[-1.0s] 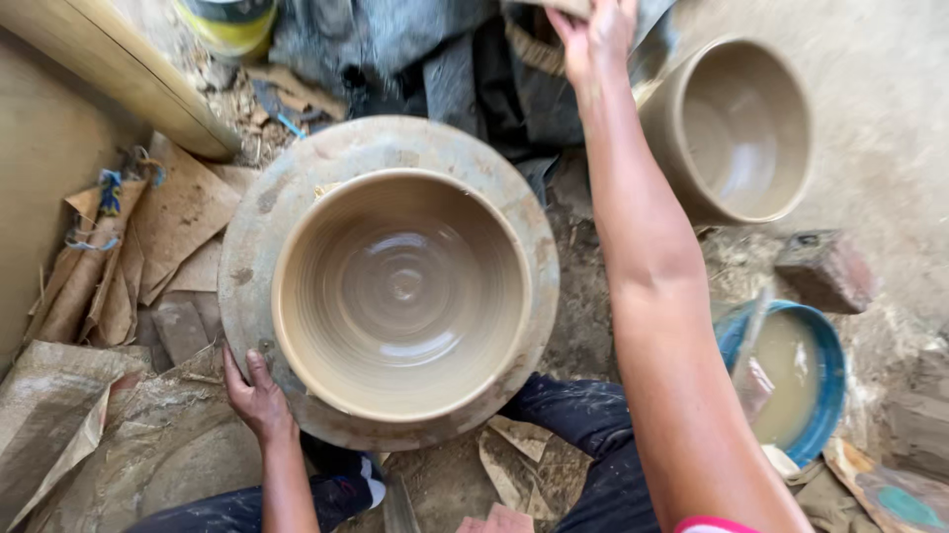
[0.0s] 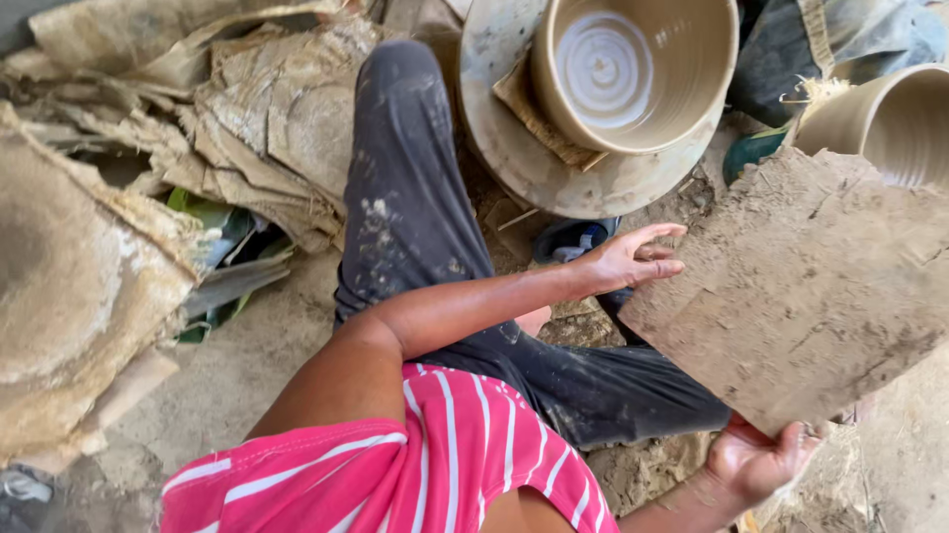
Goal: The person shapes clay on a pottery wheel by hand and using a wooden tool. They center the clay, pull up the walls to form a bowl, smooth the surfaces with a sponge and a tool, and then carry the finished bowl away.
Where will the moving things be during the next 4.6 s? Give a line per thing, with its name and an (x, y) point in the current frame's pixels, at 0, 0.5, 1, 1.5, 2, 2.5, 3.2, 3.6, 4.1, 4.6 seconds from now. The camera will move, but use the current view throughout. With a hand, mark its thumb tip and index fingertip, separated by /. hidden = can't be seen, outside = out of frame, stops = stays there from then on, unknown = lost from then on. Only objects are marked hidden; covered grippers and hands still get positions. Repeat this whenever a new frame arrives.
clay-stained wooden board: (801, 289) (754, 321) (743, 319) (739, 345) (722, 334) (702, 297) (727, 298) (706, 291) (670, 280) (657, 270)
round gray pottery wheel: (593, 89) (593, 89) (593, 89) (593, 89) (593, 89) (593, 89) (590, 72) (594, 83) (603, 103) (733, 91)
square brown mat: (546, 118) (546, 118) (546, 118) (546, 118) (546, 118) (546, 118) (546, 118) (546, 118) (546, 118) (580, 161)
left hand: (675, 263)/(677, 224) (647, 282)/(673, 241) (641, 272)/(663, 227) (653, 288)/(677, 246) (651, 272)/(675, 233) (555, 191)/(553, 174) (473, 109)/(439, 114) (491, 148)/(464, 150) (484, 139)/(464, 144) (547, 156)/(541, 159)
right hand: (803, 430)/(829, 405) (737, 427)/(769, 398) (715, 406)/(737, 385) (761, 455)/(748, 406) (709, 408)/(723, 387) (687, 351)/(701, 336) (713, 366)/(728, 351) (697, 348)/(707, 330) (665, 328)/(674, 314) (650, 317)/(660, 301)

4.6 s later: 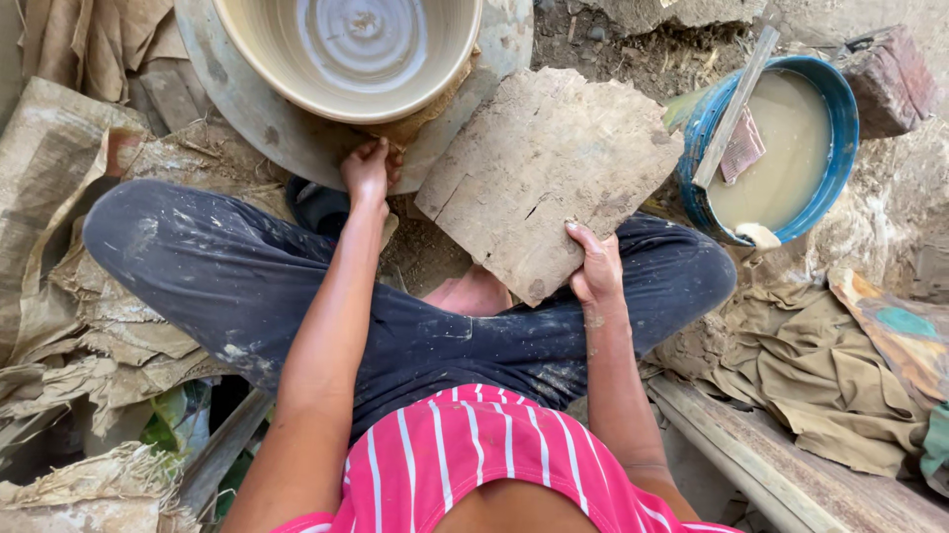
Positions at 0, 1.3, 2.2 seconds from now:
clay-stained wooden board: (549, 178) (466, 131) (472, 188)
wet clay bowl: (350, 44) (367, 21) (420, 98)
square brown mat: (412, 124) (440, 124) hidden
left hand: (386, 141)/(385, 145) (431, 144)/(444, 152) (316, 141)/(338, 123)
right hand: (571, 228)/(575, 202) (455, 165)/(438, 153) (504, 159)/(471, 143)

